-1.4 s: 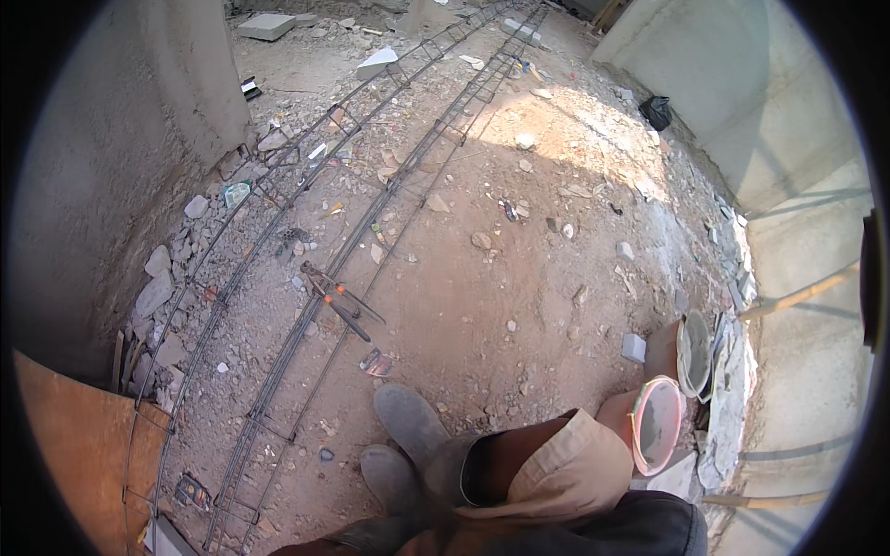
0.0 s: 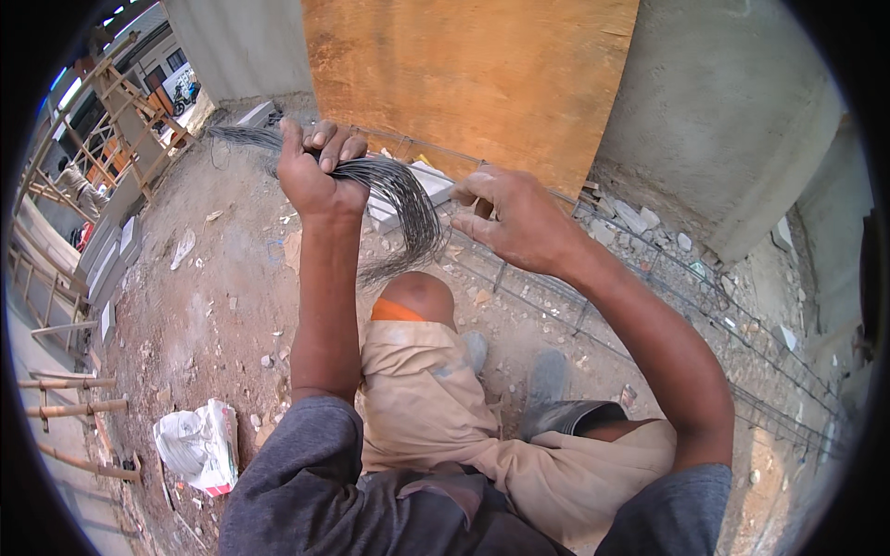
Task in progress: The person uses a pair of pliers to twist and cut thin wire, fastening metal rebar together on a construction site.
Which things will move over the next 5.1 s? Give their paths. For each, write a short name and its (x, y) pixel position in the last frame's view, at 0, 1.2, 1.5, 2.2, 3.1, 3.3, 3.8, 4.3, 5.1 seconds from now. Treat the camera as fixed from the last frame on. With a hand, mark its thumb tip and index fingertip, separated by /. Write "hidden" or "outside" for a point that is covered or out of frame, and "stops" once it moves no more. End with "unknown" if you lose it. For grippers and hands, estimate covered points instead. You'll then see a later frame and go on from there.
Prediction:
bundle of thin tie wire: (359, 170) (359, 247) (301, 250) (263, 269) (356, 318) stops
single strand of tie wire: hidden hidden (519, 243) hidden (509, 311) (483, 305) (487, 273) (503, 275) (482, 292)
left hand: (280, 121)/(301, 136) (361, 185)/(370, 207) (268, 207)/(282, 220) (282, 211)/(274, 230) (484, 273)/(509, 294) (452, 253)/(469, 266) (491, 288)/(494, 308) (486, 259)/(489, 256) (477, 257)/(481, 263)
right hand: (460, 223)/(462, 194) (447, 250)/(455, 253) (576, 242)/(592, 255) (717, 274)/(711, 292) (517, 312)/(518, 312) (502, 344)/(503, 342) (513, 278)/(508, 273) (503, 283)/(490, 288) (484, 312)/(474, 322)

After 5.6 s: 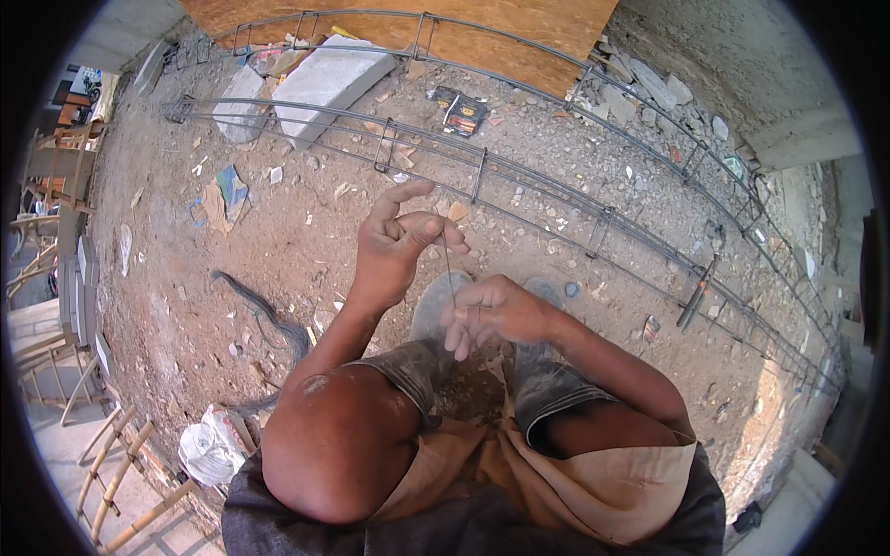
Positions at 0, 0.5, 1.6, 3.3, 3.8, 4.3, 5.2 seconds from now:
single strand of tie wire: (449, 271) (451, 275) (397, 249) (447, 214) (411, 257) (445, 244) (436, 272)
left hand: (434, 218)/(440, 203) (435, 222)/(437, 200) (283, 175)/(287, 178) (262, 196)/(261, 213) (278, 191)/(270, 200) (292, 198)/(300, 196) (347, 185)/(355, 185)
right hand: (458, 313)/(447, 327) (459, 306)/(446, 317) (471, 292)/(456, 288) (536, 253)/(523, 253) (539, 301)/(535, 297) (558, 267)/(548, 257) (502, 335)/(493, 317)

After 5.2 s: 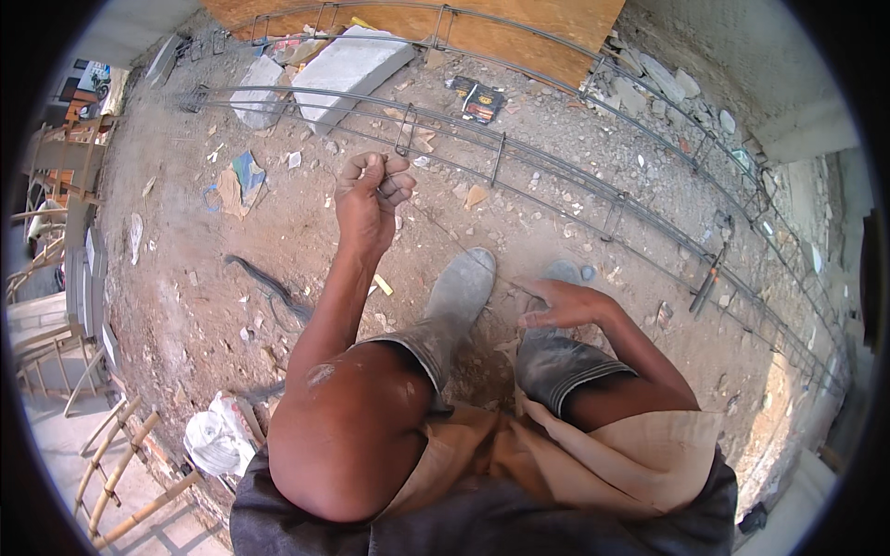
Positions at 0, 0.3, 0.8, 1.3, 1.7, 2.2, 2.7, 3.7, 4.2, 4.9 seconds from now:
single strand of tie wire: (459, 246) (481, 190) (441, 167) (453, 170) (463, 173) (471, 176) (486, 165) (470, 199) (474, 196) (479, 176)
left hand: (374, 159)/(382, 159) (449, 134)/(448, 145) (401, 130)/(379, 135) (377, 133)/(370, 136) (452, 178)/(451, 165) (465, 178)/(463, 173) (469, 177)/(463, 176) (470, 177)/(447, 169) (471, 177)/(462, 177) (472, 171)/(462, 176)
right hand: (522, 312)/(513, 296) (480, 218)/(468, 217) (486, 168)/(501, 173) (477, 166)/(481, 174) (474, 167)/(478, 173) (473, 160)/(475, 168) (494, 152)/(486, 145) (470, 212)/(462, 200) (468, 211)/(459, 205) (495, 168)/(501, 169)

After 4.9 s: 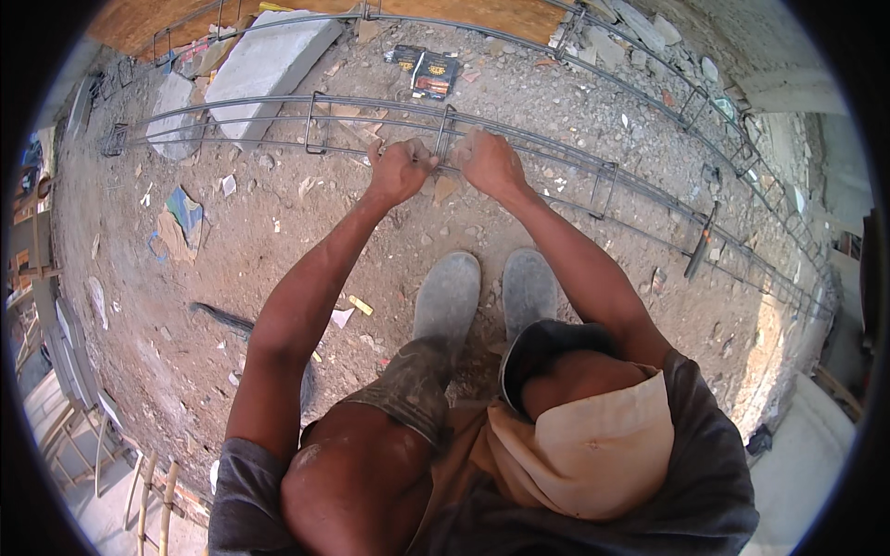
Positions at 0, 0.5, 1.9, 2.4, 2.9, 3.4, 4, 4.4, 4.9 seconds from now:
single strand of tie wire: (444, 164) (445, 159) (444, 151) (495, 209) (501, 206) (509, 208) (453, 174) (451, 174) (437, 177)
pliers with orange and black handles: (704, 238) (704, 238) (704, 238) (704, 238) (705, 238) (637, 197) (486, 202) (474, 196) (458, 214)
left hand: (435, 159)/(423, 166) (435, 163)/(423, 167) (437, 175)/(432, 171) (425, 173)/(421, 165) (431, 180)/(444, 148) (437, 178)/(450, 143) (445, 175)/(455, 143) stops
right hand: (462, 153)/(469, 152) (468, 153)/(469, 152) (466, 150)/(471, 151) (530, 149)/(536, 165) (696, 246)/(705, 248) (638, 231)/(638, 229) (521, 226)/(508, 213) (515, 216)/(503, 204) (476, 248)/(471, 239)

